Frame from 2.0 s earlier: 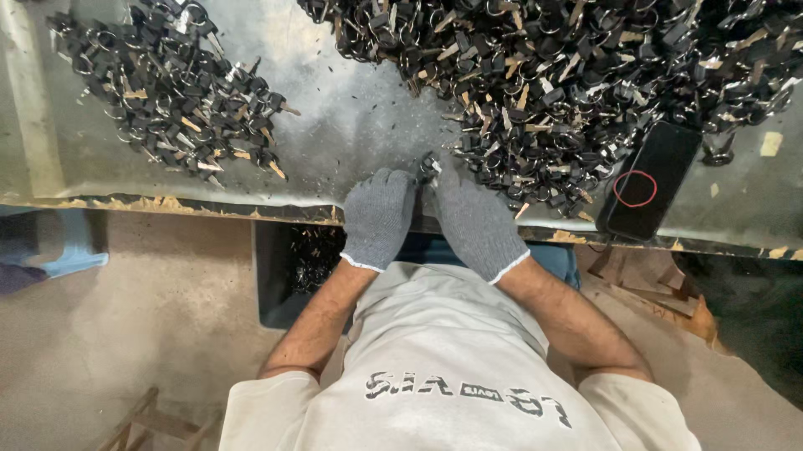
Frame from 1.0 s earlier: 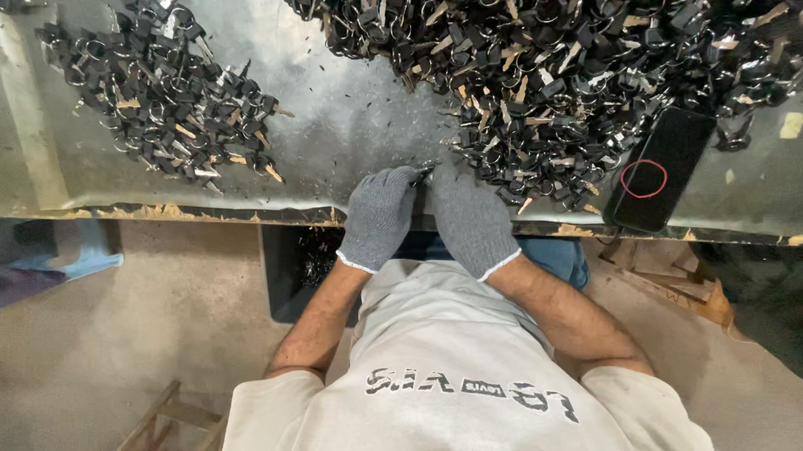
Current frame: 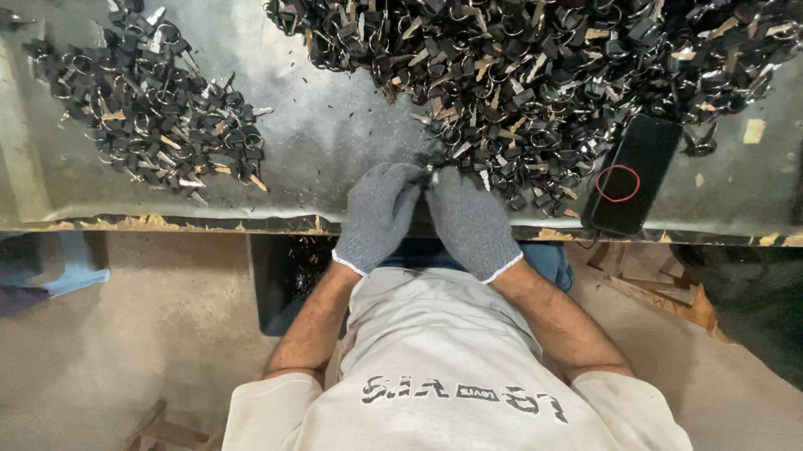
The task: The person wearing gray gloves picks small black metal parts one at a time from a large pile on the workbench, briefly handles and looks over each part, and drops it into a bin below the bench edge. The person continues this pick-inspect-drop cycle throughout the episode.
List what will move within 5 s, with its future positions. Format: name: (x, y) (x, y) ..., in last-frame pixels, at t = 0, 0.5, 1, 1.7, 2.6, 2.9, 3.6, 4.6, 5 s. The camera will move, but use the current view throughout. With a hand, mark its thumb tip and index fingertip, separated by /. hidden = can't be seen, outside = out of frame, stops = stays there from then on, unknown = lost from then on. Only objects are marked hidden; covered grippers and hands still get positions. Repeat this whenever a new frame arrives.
black-headed keys on a ring: (428, 173) (410, 185) (412, 186) (415, 176) (411, 178) (416, 179) (413, 169) (418, 184) (317, 162)
black-headed keys on a ring: hidden (409, 165) (409, 165) (404, 150) (397, 141) stops
left hand: (409, 193)/(415, 167) (397, 199)/(402, 182) (405, 209)/(405, 184) (407, 197)/(391, 164) (402, 197)/(402, 185) (404, 195)/(403, 182) (398, 198)/(404, 175) (409, 211)/(397, 211) (352, 170)/(339, 165)
right hand: (432, 198)/(449, 196) (431, 201)/(437, 186) (425, 198)/(437, 184) (435, 205)/(454, 174) (434, 193)/(441, 185) (437, 193)/(449, 182) (414, 203)/(421, 187) (425, 210)/(437, 181) (430, 204)/(445, 197)

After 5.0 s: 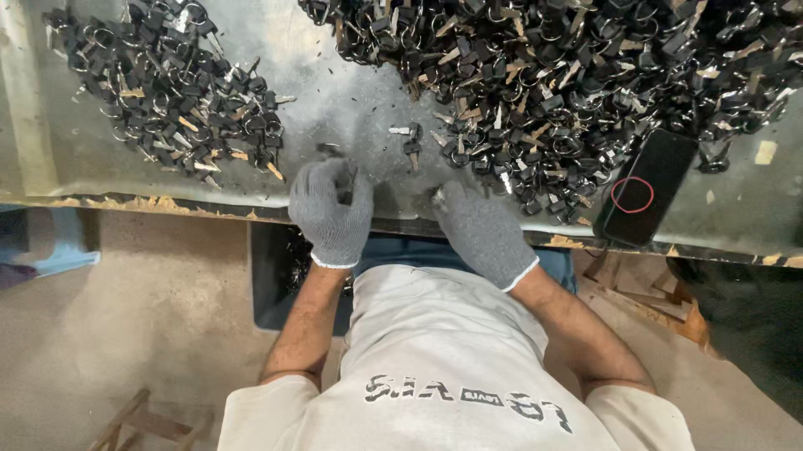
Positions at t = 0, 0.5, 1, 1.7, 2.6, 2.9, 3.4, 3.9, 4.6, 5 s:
black-headed keys on a ring: (412, 139) (428, 168) (424, 165) (415, 171) (419, 173) (428, 182) (409, 174) (428, 172) stops
left hand: (368, 166)/(356, 159) (413, 187)/(411, 176) (408, 185)/(412, 174) (411, 191)/(413, 178) (408, 194)/(403, 157) (412, 196)/(404, 193) (397, 195)/(380, 167) (420, 192)/(416, 147) (410, 197)/(413, 186) (412, 195)/(412, 185)
right hand: (440, 205)/(455, 199) (429, 206)/(441, 169) (443, 187)/(439, 145) (443, 188)/(447, 177) (429, 195)/(443, 172) (444, 208)/(456, 203) (439, 212)/(444, 184) (446, 222)/(457, 172) (440, 197)/(441, 186) (432, 204)/(442, 155)

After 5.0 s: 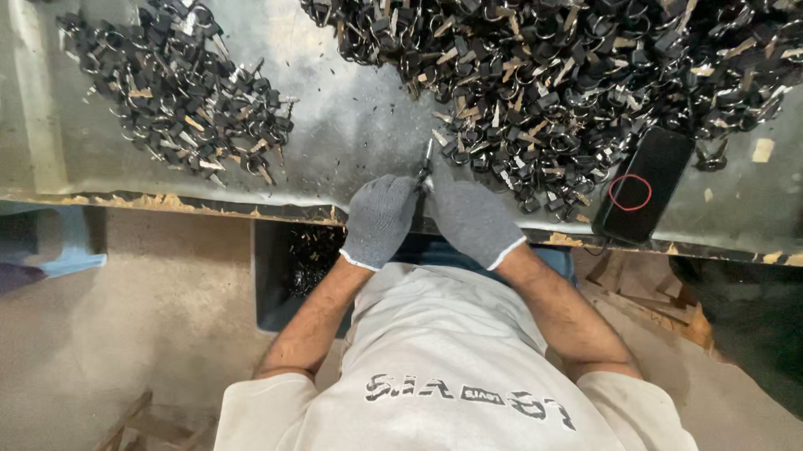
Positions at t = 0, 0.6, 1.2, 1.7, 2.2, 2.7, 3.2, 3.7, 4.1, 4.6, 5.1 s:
black-headed keys on a ring: hidden (457, 151) (427, 167) (278, 156) (278, 156) (278, 156) hidden hidden hidden hidden hidden
left hand: (413, 194)/(413, 185) (448, 162)/(447, 139) (414, 188)/(415, 175) (437, 172)/(420, 148) (420, 184)/(411, 172) (409, 190)/(415, 168) (412, 178)/(420, 154) (420, 167)/(415, 154) (415, 176)/(418, 163) (413, 180)/(415, 168) (415, 194)/(423, 169)
right hand: (433, 204)/(442, 156) (441, 218)/(448, 177) (444, 194)/(448, 163) (439, 216)/(452, 197) (433, 206)/(447, 174) (441, 194)/(442, 184) (433, 175)/(431, 166) (445, 175)/(450, 163) (436, 182)/(435, 166) (437, 188)/(439, 175) (436, 194)/(438, 180)

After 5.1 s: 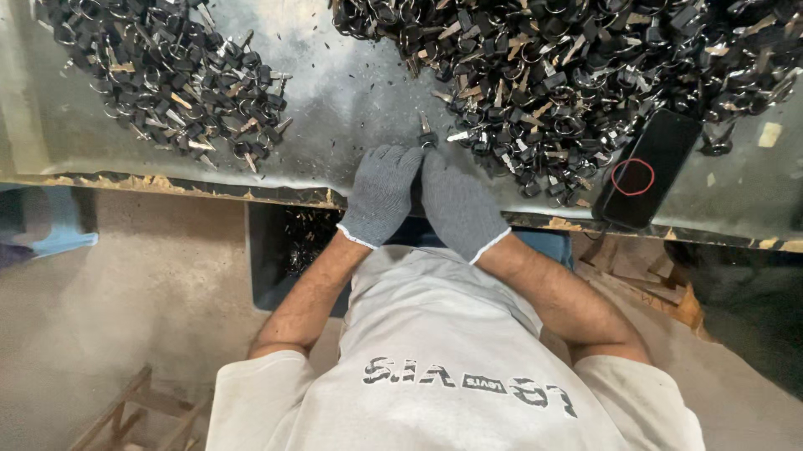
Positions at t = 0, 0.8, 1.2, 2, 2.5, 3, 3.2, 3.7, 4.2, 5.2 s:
black-headed keys on a ring: hidden hidden hidden (420, 145) (428, 150) (431, 153) (433, 153) (433, 149) (430, 151) (436, 170)
left hand: (413, 176)/(421, 150) (416, 182)/(412, 180) (415, 171)/(402, 174) (424, 163)/(417, 134) (415, 168)/(422, 153) (418, 170)/(424, 156) (418, 172)/(425, 157) (418, 169)/(424, 158) (419, 170)/(421, 157) (425, 182)/(430, 159)
right hand: (434, 176)/(437, 161) (435, 177)/(441, 162) (444, 176)/(451, 148) (444, 182)/(457, 165) (449, 172)/(458, 163) (438, 177)/(450, 168) (447, 178)/(459, 169) (443, 175)/(455, 164) (445, 173)/(449, 163) (441, 194)/(456, 157)

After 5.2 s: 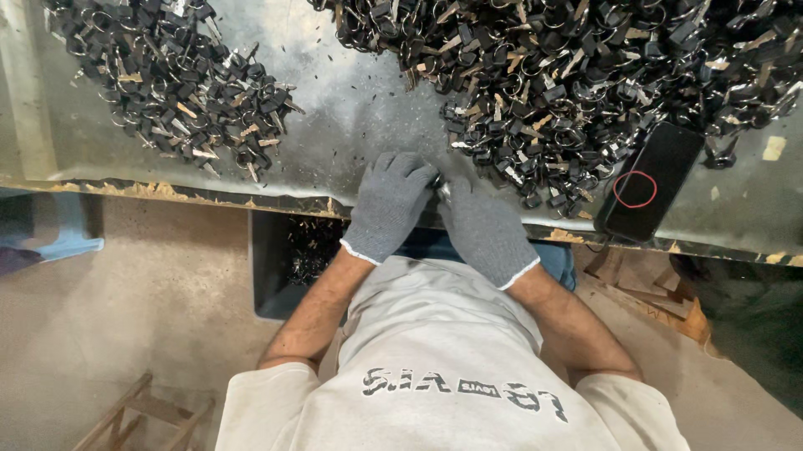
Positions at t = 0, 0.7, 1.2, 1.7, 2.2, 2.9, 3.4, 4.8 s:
black-headed keys on a ring: (438, 180) (427, 152) (428, 157) (431, 158) (432, 159) (422, 158) (430, 160) (436, 165)
left hand: (426, 193)/(431, 170) (418, 179)/(413, 154) (422, 176)/(421, 166) (422, 174)/(422, 154) (420, 184)/(418, 173) (413, 182)/(409, 150) (421, 183)/(403, 146) (416, 196)/(412, 194)
right hand: (442, 204)/(457, 168) (437, 193)/(452, 157) (446, 187)/(453, 176) (439, 193)/(449, 176) (428, 192)/(435, 168) (437, 191)/(449, 169) (441, 184)/(457, 156) (442, 190)/(450, 183)

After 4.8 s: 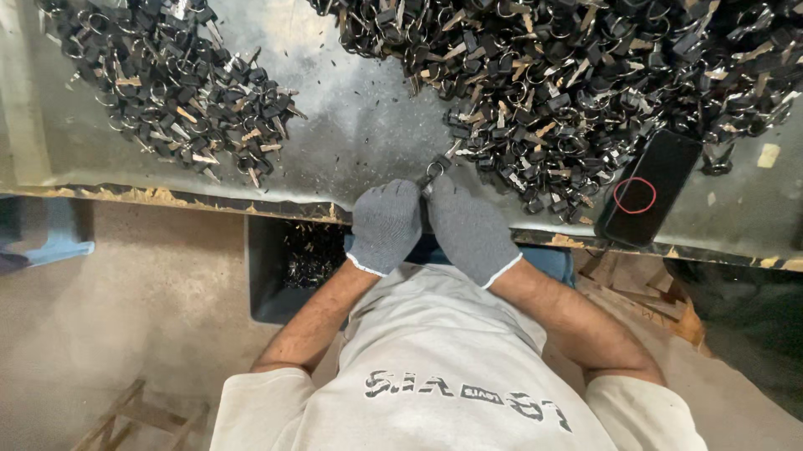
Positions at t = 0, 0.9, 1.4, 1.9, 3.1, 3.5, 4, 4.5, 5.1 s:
black-headed keys on a ring: (437, 169) (289, 112) stops
left hand: (416, 200)/(412, 199) (447, 133)/(445, 118) (441, 169)/(423, 157) (414, 193)/(412, 143) (414, 184)/(413, 174) (414, 189)/(418, 175) (416, 184)/(413, 160) (415, 187)/(414, 164) (410, 187)/(399, 179)
right hand: (442, 194)/(450, 187) (444, 203)/(458, 174) (442, 215)/(456, 191) (440, 217)/(458, 197) (444, 182)/(456, 176) (443, 189)/(458, 169) (430, 191)/(439, 163) (433, 182)/(448, 160) (444, 198)/(458, 173)

